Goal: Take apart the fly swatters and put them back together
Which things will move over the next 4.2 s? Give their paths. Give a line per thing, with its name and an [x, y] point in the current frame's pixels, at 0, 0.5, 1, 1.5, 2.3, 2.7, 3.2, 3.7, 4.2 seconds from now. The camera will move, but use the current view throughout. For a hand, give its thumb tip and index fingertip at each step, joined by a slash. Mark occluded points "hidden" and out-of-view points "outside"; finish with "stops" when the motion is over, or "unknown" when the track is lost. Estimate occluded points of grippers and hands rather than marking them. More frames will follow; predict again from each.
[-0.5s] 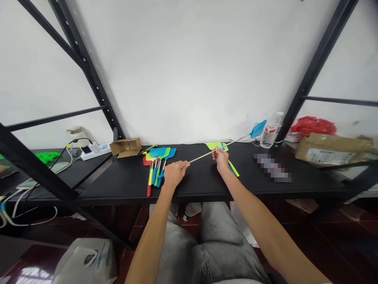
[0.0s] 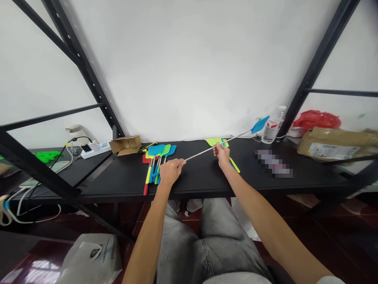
blue telescopic fly swatter: [213, 148] [212, 147] [212, 147] [213, 146] [219, 146] [220, 144] [220, 144] [217, 143] [224, 141]
left hand: [185, 162]/[184, 161] [182, 160]/[182, 158] [175, 157]/[175, 156] [170, 157]/[172, 155] [180, 159]/[179, 157] [179, 159]/[179, 156] [181, 160]/[180, 157] [185, 161]/[184, 159] [185, 162]/[184, 159]
right hand: [217, 141]/[214, 147] [211, 144]/[209, 149] [214, 142]/[211, 148] [218, 141]/[215, 147] [219, 141]/[215, 148] [218, 141]/[214, 146] [217, 141]/[213, 146] [199, 150]/[194, 154] [218, 140]/[212, 145]

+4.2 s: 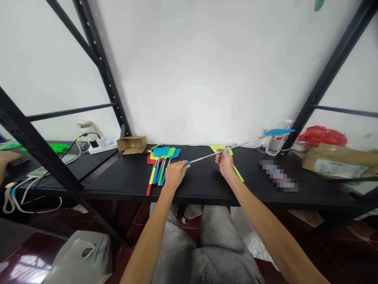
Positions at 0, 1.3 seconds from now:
blue telescopic fly swatter: [230, 148] [220, 147]
right hand: [224, 147]/[217, 151] [201, 155]/[197, 159]

